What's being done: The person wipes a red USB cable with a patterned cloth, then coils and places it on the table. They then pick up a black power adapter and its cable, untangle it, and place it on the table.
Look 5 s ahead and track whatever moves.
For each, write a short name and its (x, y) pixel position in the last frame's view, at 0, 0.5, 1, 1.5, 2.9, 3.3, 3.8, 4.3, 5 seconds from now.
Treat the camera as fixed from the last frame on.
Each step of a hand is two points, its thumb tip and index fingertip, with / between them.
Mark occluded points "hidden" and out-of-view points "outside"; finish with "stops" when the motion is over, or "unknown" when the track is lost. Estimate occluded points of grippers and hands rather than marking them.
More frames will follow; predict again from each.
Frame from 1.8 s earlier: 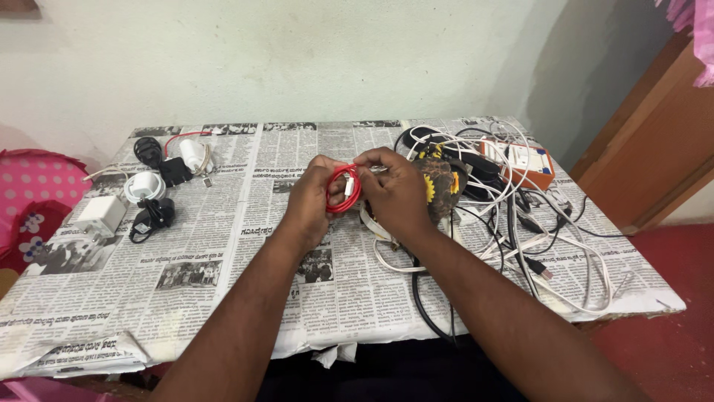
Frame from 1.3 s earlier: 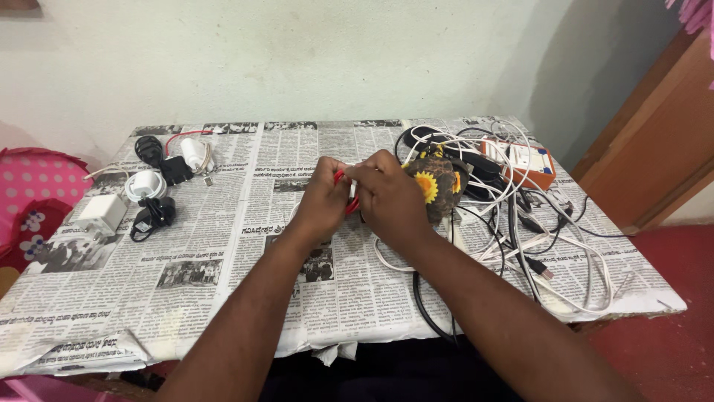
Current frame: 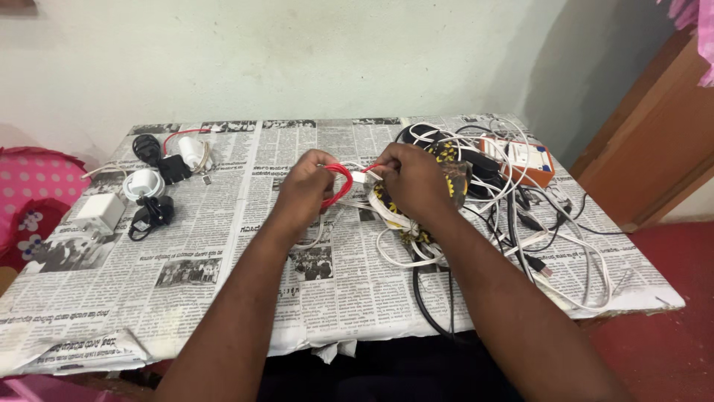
left hand: (331, 174)/(336, 170) (344, 171)/(339, 180) (343, 170)/(347, 178) (352, 173)/(352, 183) (348, 178)/(346, 165) (345, 178)/(340, 164) (346, 177)/(343, 169) (348, 176)/(349, 171) (349, 181)/(349, 174)
right hand: (375, 171)/(379, 169) (356, 175)/(361, 173) (347, 177)/(347, 175) (353, 182)/(359, 182) (358, 171)/(353, 159) (346, 193)/(348, 176) (351, 182)/(357, 171) (354, 184)/(358, 178) (354, 185)/(351, 161)

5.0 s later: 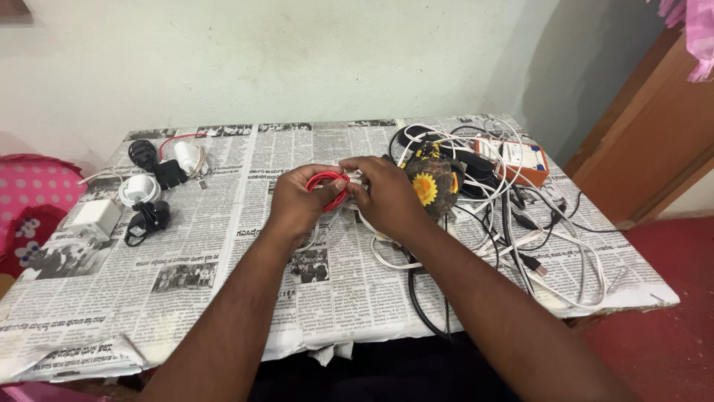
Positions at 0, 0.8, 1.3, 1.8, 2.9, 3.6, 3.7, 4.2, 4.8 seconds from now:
red USB cable: (328, 189) (327, 196) (328, 198) (326, 198) (329, 186) (338, 181) (339, 181) (343, 189) (349, 184)
left hand: (343, 183)/(342, 176) (338, 188)/(340, 182) (340, 190)/(338, 184) (333, 179)/(334, 180) (333, 171)/(330, 158) (332, 177)/(333, 168) (332, 179)/(332, 171) (333, 181)/(340, 177) (337, 181)/(340, 181)
right hand: (348, 187)/(343, 163) (360, 194)/(356, 184) (346, 190)/(350, 182) (343, 189)/(346, 182) (342, 193)/(348, 169) (352, 180)/(357, 175) (350, 182)/(356, 176) (365, 157)/(365, 147) (381, 142)/(378, 140)

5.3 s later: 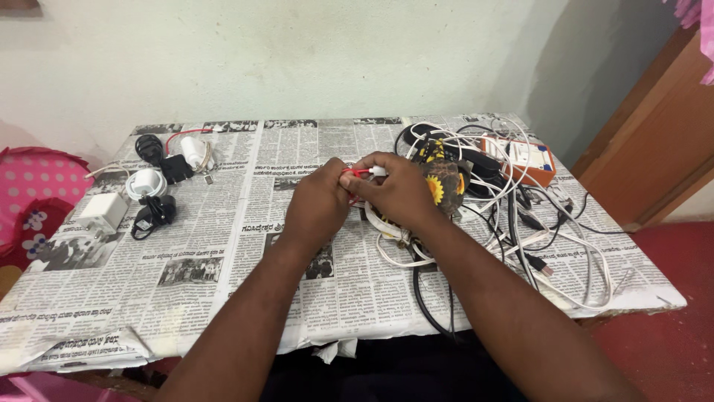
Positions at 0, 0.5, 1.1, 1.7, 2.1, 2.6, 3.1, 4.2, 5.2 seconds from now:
red USB cable: (355, 181) (356, 185) (332, 182) (347, 186) (346, 188) (341, 193) (347, 190) (338, 190) (336, 178)
left hand: (347, 174)/(343, 180) (353, 172)/(354, 184) (327, 156)/(331, 169) (348, 174)/(338, 179) (342, 170)/(338, 181) (348, 170)/(350, 183) (342, 171)/(349, 179) (340, 186)/(340, 176) (347, 179)/(347, 172)
right hand: (345, 182)/(355, 178) (357, 183)/(371, 177) (372, 166)/(371, 168) (372, 159)/(377, 168) (359, 162)/(359, 170) (353, 180)/(355, 172) (351, 181)/(361, 183) (341, 192)/(355, 185) (348, 193)/(353, 172)

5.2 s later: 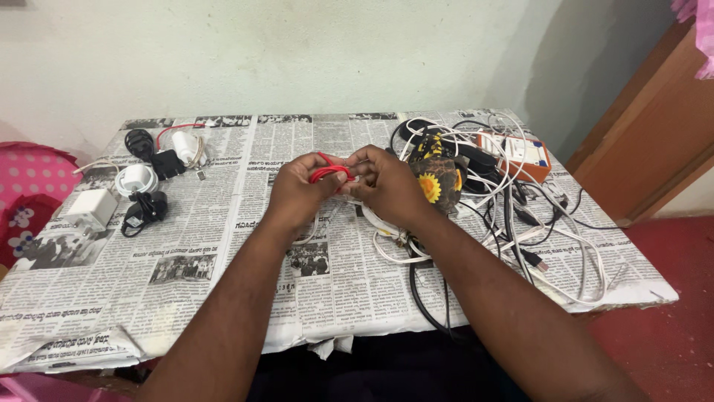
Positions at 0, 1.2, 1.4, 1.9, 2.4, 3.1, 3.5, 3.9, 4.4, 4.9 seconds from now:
red USB cable: (331, 174) (335, 164) (323, 167) (223, 176) (130, 250) (136, 248) (103, 249) (102, 233) (112, 226) (104, 227)
left hand: (343, 174)/(343, 168) (332, 161)/(327, 142) (317, 163)/(315, 141) (209, 174)/(200, 155) (81, 241)/(71, 237) (120, 251)/(107, 249) (89, 250)/(65, 246) (103, 252)/(95, 239) (95, 243)/(102, 237) (201, 170)/(195, 161)
right hand: (344, 189)/(349, 168) (352, 162)/(354, 157) (341, 164)/(343, 157) (240, 170)/(245, 163) (149, 234)/(153, 225) (170, 218)/(169, 201) (179, 215)/(177, 200) (150, 258)/(119, 236) (158, 241)/(134, 217) (220, 195)/(209, 163)

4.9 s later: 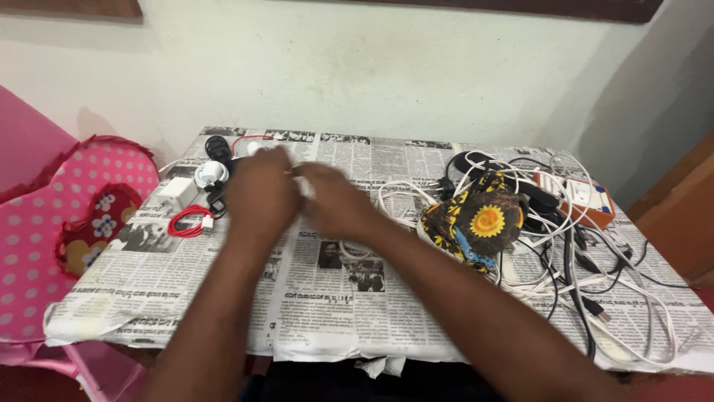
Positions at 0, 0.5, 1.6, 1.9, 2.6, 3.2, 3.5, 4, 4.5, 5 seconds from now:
sunflower-patterned cloth: (476, 221) (458, 215) (420, 202) (420, 200) (390, 191) stops
black power adapter with cable: (539, 199) (539, 199) (523, 193) (511, 186) (494, 174) (513, 211) (513, 211) (523, 211) (516, 208) (501, 206)
tangled white cables: (554, 238) (554, 238) (554, 238) (554, 238) (475, 214) (487, 223) (492, 224) (509, 224) (509, 232) (503, 230)
left hand: (288, 180)/(284, 171) (404, 206)/(406, 194) (403, 221)/(393, 167) (402, 218)/(393, 170) (373, 195)/(371, 175) (382, 199)/(381, 178) (409, 199)/(415, 180) (515, 228)/(527, 191) (510, 238)/(503, 192) (501, 228)/(499, 194)
right hand: (302, 205)/(295, 174) (446, 232)/(456, 200) (551, 216)/(564, 208) (515, 212)/(541, 192) (520, 191)/(525, 161) (490, 137)/(490, 133) (527, 158)/(537, 151) (570, 231)/(573, 203) (562, 228)/(553, 206) (577, 224)/(564, 191)

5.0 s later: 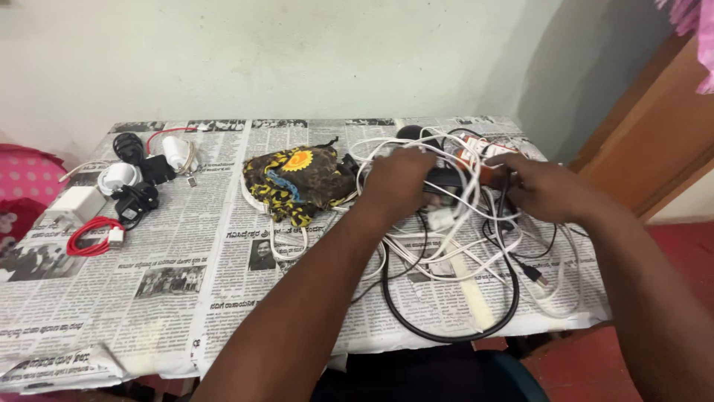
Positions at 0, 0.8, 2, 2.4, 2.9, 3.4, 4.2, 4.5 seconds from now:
black power adapter with cable: (438, 181) (421, 189) (305, 86) (257, 110) (307, 139) (294, 154) (297, 169) (309, 184)
tangled white cables: (441, 207) (401, 205) (418, 213) (428, 209) (435, 213) stops
orange and white power strip: (486, 160) (458, 173) stops
left hand: (437, 205)/(432, 169) (361, 172)/(362, 163) (303, 89)/(317, 93) (274, 107)/(273, 106) (316, 123)/(325, 129) (285, 125)/(297, 91) (296, 138)/(289, 141) (310, 156)/(297, 154)
right hand: (509, 192)/(496, 160) (427, 204)/(427, 182) (391, 151)/(392, 124) (448, 149)/(444, 157) (394, 19)/(395, 31) (363, 117)/(371, 104) (451, 176)/(450, 163) (444, 194)/(441, 187)

